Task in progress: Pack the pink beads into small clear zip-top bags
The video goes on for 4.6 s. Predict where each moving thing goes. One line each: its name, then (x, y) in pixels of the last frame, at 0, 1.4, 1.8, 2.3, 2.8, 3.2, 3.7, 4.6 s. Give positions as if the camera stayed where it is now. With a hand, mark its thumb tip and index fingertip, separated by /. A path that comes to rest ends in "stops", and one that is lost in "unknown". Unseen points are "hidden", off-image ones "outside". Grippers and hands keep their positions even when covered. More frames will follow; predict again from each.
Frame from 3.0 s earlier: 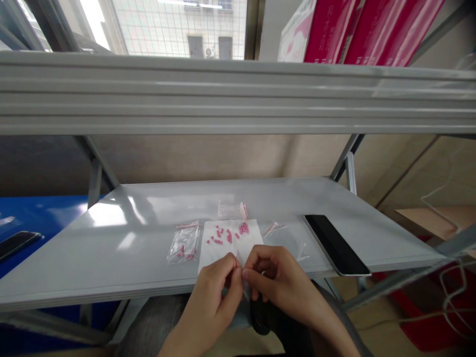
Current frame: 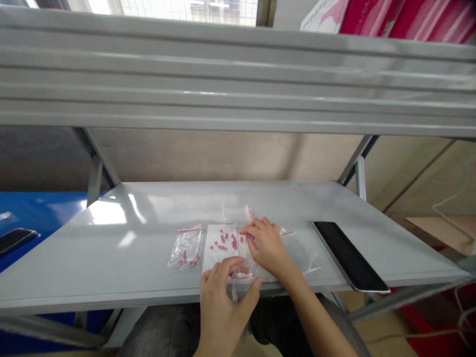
pinch of pink beads: hidden hidden hidden hidden hidden (245, 242) (234, 247) (240, 272)
left hand: (254, 279)/(245, 263) (253, 277)/(243, 262) (253, 277)/(244, 262) (253, 279)/(244, 264) (252, 277)/(245, 263) (253, 276)/(244, 262) (253, 278)/(247, 263) (250, 279)/(238, 252)
right hand: (250, 237)/(240, 234) (244, 241)/(242, 242) (242, 245)/(241, 245) (240, 243)/(241, 246) (241, 243)/(240, 244) (245, 245)/(243, 244) (235, 245)/(236, 246) (244, 279)/(243, 276)

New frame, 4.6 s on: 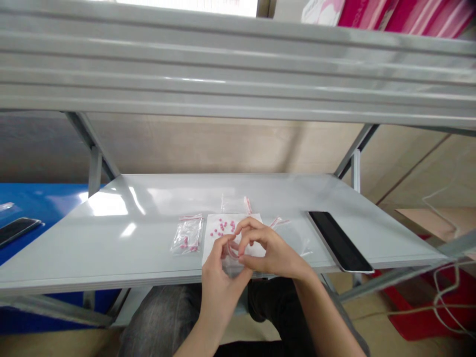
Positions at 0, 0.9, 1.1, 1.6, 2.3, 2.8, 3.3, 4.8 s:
small clear zip-top bag: (234, 260) (245, 255) (245, 258) (244, 265) (244, 264) (241, 258) (232, 262) (189, 235)
pinch of pink beads: (238, 255) (256, 265) (255, 267) (252, 269) (247, 271) (246, 267) (239, 264) hidden
left hand: (247, 261)/(236, 238) (232, 243)/(233, 243) (231, 243)/(234, 245) (236, 253)/(240, 255) (233, 253)/(237, 256) (229, 249)/(233, 252) (229, 253)/(229, 246) (200, 211)/(202, 204)
right hand: (241, 260)/(241, 257) (254, 243)/(260, 240) (257, 242)/(261, 237) (246, 253)/(244, 253) (253, 250)/(250, 251) (250, 244)/(249, 245) (237, 242)/(242, 249) (245, 206)/(239, 206)

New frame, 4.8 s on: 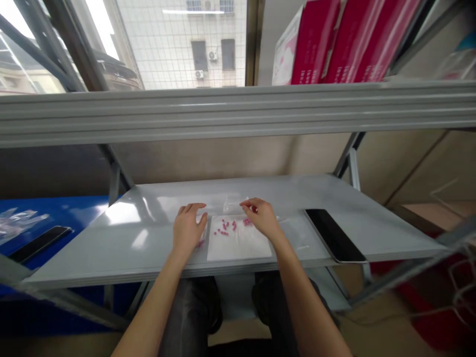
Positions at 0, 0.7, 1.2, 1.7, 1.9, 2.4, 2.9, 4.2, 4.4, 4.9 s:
small clear zip-top bag: (291, 232) (286, 233) (254, 218) (231, 240) (229, 239) (241, 241) (242, 257) (229, 239) (231, 237) (228, 240)
left hand: (206, 213)/(207, 207) (286, 243)/(289, 247) (250, 223)/(238, 206) (224, 232)/(216, 227) (223, 233)/(214, 227) (242, 248)/(238, 257) (251, 257)/(248, 273) (239, 249)/(234, 227) (234, 245)/(235, 227) (243, 255)/(237, 230)
right hand: (245, 207)/(240, 207) (285, 225)/(280, 220) (260, 217)/(261, 220) (242, 242)/(244, 244) (239, 244)/(244, 250) (245, 245)/(254, 250) (242, 264)/(249, 266) (242, 244)/(243, 243) (236, 250)/(233, 250) (243, 246)/(237, 255)

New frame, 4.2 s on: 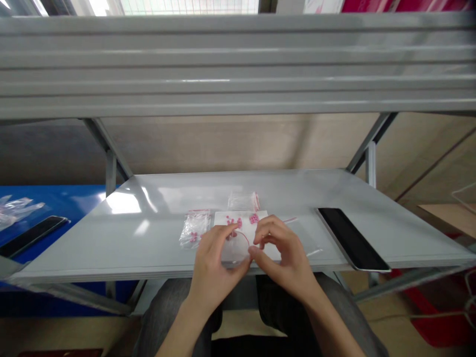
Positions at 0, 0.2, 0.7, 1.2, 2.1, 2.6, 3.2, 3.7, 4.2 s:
small clear zip-top bag: (238, 248) (240, 245) (236, 248) (218, 240) (238, 247) stops
left hand: (245, 252)/(240, 227) (240, 247)/(242, 227) (250, 259)/(243, 230) (229, 238)/(221, 221) (251, 252)/(238, 234) stops
right hand: (250, 248)/(252, 246) (242, 253)/(239, 254) (251, 251)/(244, 261) (260, 214)/(255, 214) (253, 220)/(256, 223) (260, 216)/(259, 219) (259, 217)/(258, 219) (260, 213)/(258, 215) (258, 216)/(255, 218)

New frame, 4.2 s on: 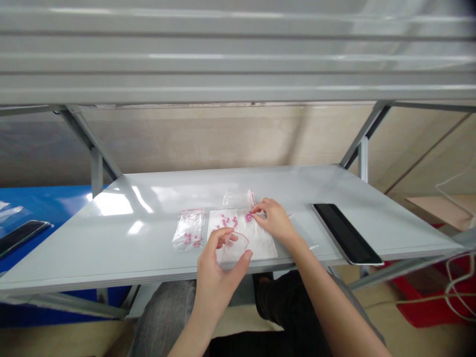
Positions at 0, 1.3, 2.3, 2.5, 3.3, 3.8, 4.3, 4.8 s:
small clear zip-top bag: (233, 247) (234, 246) (228, 248) (238, 255) (247, 256) (248, 260) (244, 256) (242, 252)
pinch of pink beads: (251, 213) (250, 210) (243, 256) (241, 275) (247, 268) (248, 268) (249, 267) (245, 262)
left hand: (245, 250)/(234, 233) (245, 249)/(235, 233) (237, 243)/(219, 220) (231, 238)/(232, 239) (234, 245)/(236, 252) (237, 247)/(240, 253) (235, 246)/(237, 251) (234, 245)/(235, 250)
right hand: (255, 214)/(252, 216) (253, 209)/(247, 213) (239, 241)/(239, 243) (246, 235)/(250, 233) (252, 250)/(245, 232) (250, 248)/(245, 249) (250, 243)/(248, 245) (251, 236)/(250, 237)

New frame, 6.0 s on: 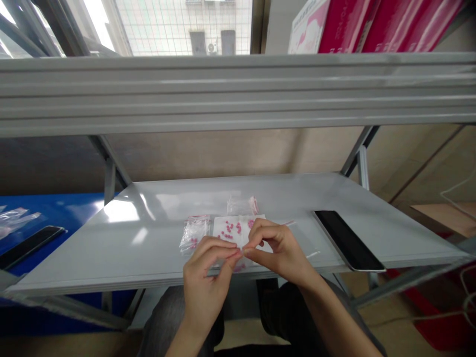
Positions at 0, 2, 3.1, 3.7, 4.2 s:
small clear zip-top bag: (241, 259) (192, 233) stops
small clear zip-top bag: (304, 239) (304, 239) (249, 212) (236, 228) (244, 254)
pinch of pink beads: (240, 267) (190, 244) stops
left hand: (236, 251)/(241, 255) (199, 265)/(193, 266) (230, 213)/(237, 212) (230, 227)/(214, 209) (247, 244)/(242, 263)

